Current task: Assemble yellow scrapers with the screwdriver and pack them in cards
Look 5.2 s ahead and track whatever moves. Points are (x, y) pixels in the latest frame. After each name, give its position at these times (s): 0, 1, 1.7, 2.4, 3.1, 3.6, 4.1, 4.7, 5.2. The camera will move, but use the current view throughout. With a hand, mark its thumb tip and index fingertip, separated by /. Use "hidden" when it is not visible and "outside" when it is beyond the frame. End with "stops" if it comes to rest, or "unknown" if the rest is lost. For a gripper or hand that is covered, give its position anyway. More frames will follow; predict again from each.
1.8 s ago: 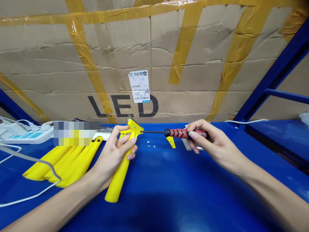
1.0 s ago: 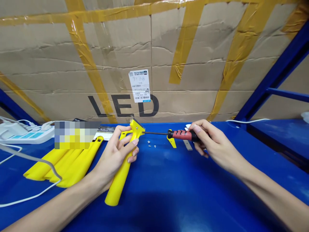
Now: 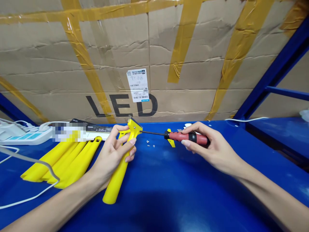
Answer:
yellow scraper with blade: (122, 162) (125, 165) (124, 167) (124, 165) (125, 165) (124, 164) (124, 162) (126, 163) (129, 166)
red and black screwdriver: (179, 137) (182, 134) (182, 134) (182, 134) (180, 139) (180, 140) (185, 134) (163, 147) (167, 151)
left hand: (140, 139)/(129, 131) (142, 142)/(135, 133) (141, 142)/(136, 134) (138, 141)/(134, 132) (135, 136)/(134, 135) (138, 141)/(134, 131) (138, 142)/(132, 131) (142, 144)/(135, 131) (147, 147)/(139, 135)
right hand: (182, 139)/(184, 134) (189, 134)/(191, 132) (188, 135)/(191, 132) (189, 135)/(191, 132) (187, 138)/(189, 135) (187, 138)/(189, 135) (190, 133)/(193, 131) (163, 162)/(160, 157) (147, 148)/(145, 148)

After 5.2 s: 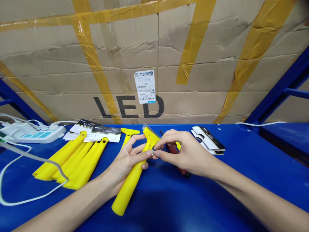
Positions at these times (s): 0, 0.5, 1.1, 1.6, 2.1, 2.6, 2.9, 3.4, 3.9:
yellow scraper with blade: (136, 170) (136, 169) (135, 170) (135, 172) (136, 174) (130, 164) (130, 165) (133, 169) (132, 172)
red and black screwdriver: (176, 157) (176, 157) (176, 157) (176, 157) (176, 157) (173, 151) (179, 135) (194, 143) (192, 145)
left hand: (155, 152)/(146, 138) (153, 149)/(145, 137) (154, 151)/(147, 138) (156, 155)/(151, 141) (157, 159)/(152, 145) (144, 143)/(139, 133) (145, 145)/(139, 134) (150, 148)/(144, 138) (151, 151)/(145, 140)
right hand: (155, 152)/(153, 153) (154, 149)/(153, 152) (161, 139)/(164, 135) (153, 140)/(153, 139) (154, 144)/(157, 127) (173, 153)/(178, 150) (181, 138)/(178, 134) (193, 148)/(190, 138) (191, 151)/(188, 140)

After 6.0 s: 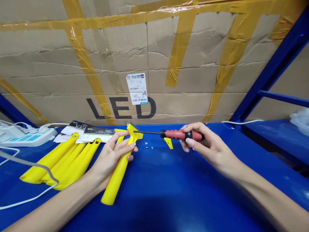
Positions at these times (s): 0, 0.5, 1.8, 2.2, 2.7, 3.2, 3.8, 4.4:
yellow scraper with blade: (121, 164) (123, 168) (121, 166) (124, 168) (125, 171) (120, 164) (121, 166) (124, 163)
red and black screwdriver: (174, 134) (178, 137) (173, 135) (177, 136) (180, 137) (173, 135) (174, 137) (184, 141)
left hand: (139, 144)/(131, 134) (142, 146)/(132, 137) (140, 144)/(129, 136) (142, 146)/(132, 138) (144, 147)/(134, 139) (141, 144)/(128, 136) (141, 144)/(129, 136) (138, 138)/(127, 128)
right hand: (187, 136)/(184, 131) (193, 128)/(188, 132) (186, 134)/(185, 134) (188, 130)/(187, 133) (194, 126)/(192, 132) (185, 135)/(183, 131) (185, 135)/(182, 134) (180, 132)/(178, 132)

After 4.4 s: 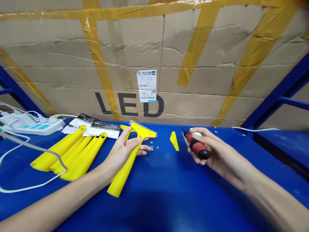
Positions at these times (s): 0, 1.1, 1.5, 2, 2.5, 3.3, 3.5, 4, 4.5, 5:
yellow scraper with blade: (129, 160) (164, 156) (161, 147) (142, 126) (153, 131) (170, 142) (175, 137) (182, 164) (158, 150) (134, 138)
red and black screwdriver: (194, 144) (173, 160) stops
black and white packaging card: hidden (200, 138) (202, 126) (179, 137) (182, 135) (176, 145) (181, 140) (175, 138) (170, 113) (154, 121)
left hand: (145, 136)/(134, 125) (191, 136)/(186, 137) (168, 127)/(168, 124) (142, 120)/(138, 109) (151, 124)/(149, 114) (161, 131)/(161, 113) (151, 120)/(140, 105) (156, 120)/(163, 126) (174, 143)/(172, 141) (145, 137)/(139, 126)
right hand: (190, 134)/(187, 134) (207, 146)/(200, 138) (213, 133)/(210, 134) (179, 141)/(184, 146) (175, 147)/(178, 143) (176, 144)/(172, 141) (181, 140)/(177, 136) (173, 135)/(171, 130) (171, 105)/(169, 104) (158, 121)/(159, 123)

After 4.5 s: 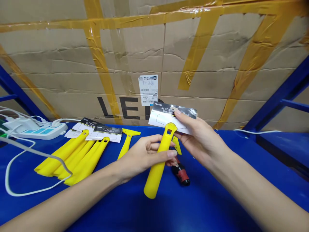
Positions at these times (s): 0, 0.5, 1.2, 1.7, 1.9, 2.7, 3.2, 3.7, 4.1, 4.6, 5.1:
yellow scraper with blade: (162, 155) (137, 143) (83, 151) (75, 150) stops
black and white packaging card: (172, 118) (156, 126) (99, 128) (96, 127) stops
yellow scraper body: (126, 146) (126, 146) (126, 146) (126, 146) (126, 146) (131, 146) (148, 145) (145, 139) stops
metal scraper blade: (190, 147) (190, 147) (190, 147) (190, 147) (190, 147) (190, 147) (191, 142) (175, 135) (170, 132) (168, 136) (165, 139)
left hand: (177, 149)/(176, 146) (149, 142)/(142, 131) (87, 141)/(85, 139) (103, 137)/(105, 137) (128, 152)/(129, 150) (141, 142)/(143, 131) (147, 148)/(157, 136) (142, 142)/(147, 139) (143, 141)/(147, 138) (144, 144)/(146, 143) (146, 143)/(149, 140)
right hand: (173, 110)/(172, 109) (161, 126)/(161, 128) (104, 127)/(103, 125) (118, 129)/(117, 124) (139, 133)/(138, 131) (188, 145)/(187, 141) (194, 146)/(188, 142) (175, 138)/(177, 133) (170, 134)/(175, 132) (164, 135)/(171, 134) (168, 130)/(170, 131)

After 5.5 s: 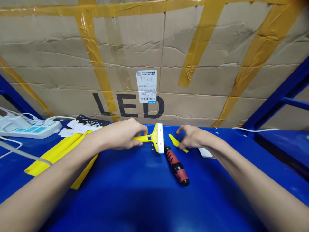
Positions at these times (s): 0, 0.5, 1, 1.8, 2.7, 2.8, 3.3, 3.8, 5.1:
yellow scraper body: (141, 139) (142, 139) (142, 139) (141, 139) (141, 142) (141, 142) (143, 140) (145, 137) (130, 144)
metal scraper blade: (160, 138) (161, 139) (162, 140) (160, 139) (160, 142) (160, 142) (165, 141) (164, 140) (150, 154)
small yellow clamp plate: (178, 143) (178, 141) (176, 137) (175, 131) (167, 136) (166, 138) (159, 140) (160, 138) (145, 152)
left hand: (142, 143)/(144, 140) (143, 143)/(144, 141) (143, 144)/(145, 141) (141, 143)/(143, 141) (140, 146)/(139, 144) (139, 146)/(139, 143) (142, 143)/(144, 141) (159, 141)/(147, 144) (144, 151)/(132, 151)
right hand: (180, 148)/(177, 136) (180, 147)/(177, 136) (185, 145)/(179, 138) (174, 137)/(176, 128) (165, 135)/(167, 135) (163, 136)/(167, 138) (156, 143)/(156, 136) (157, 141)/(164, 135) (155, 137)/(158, 145)

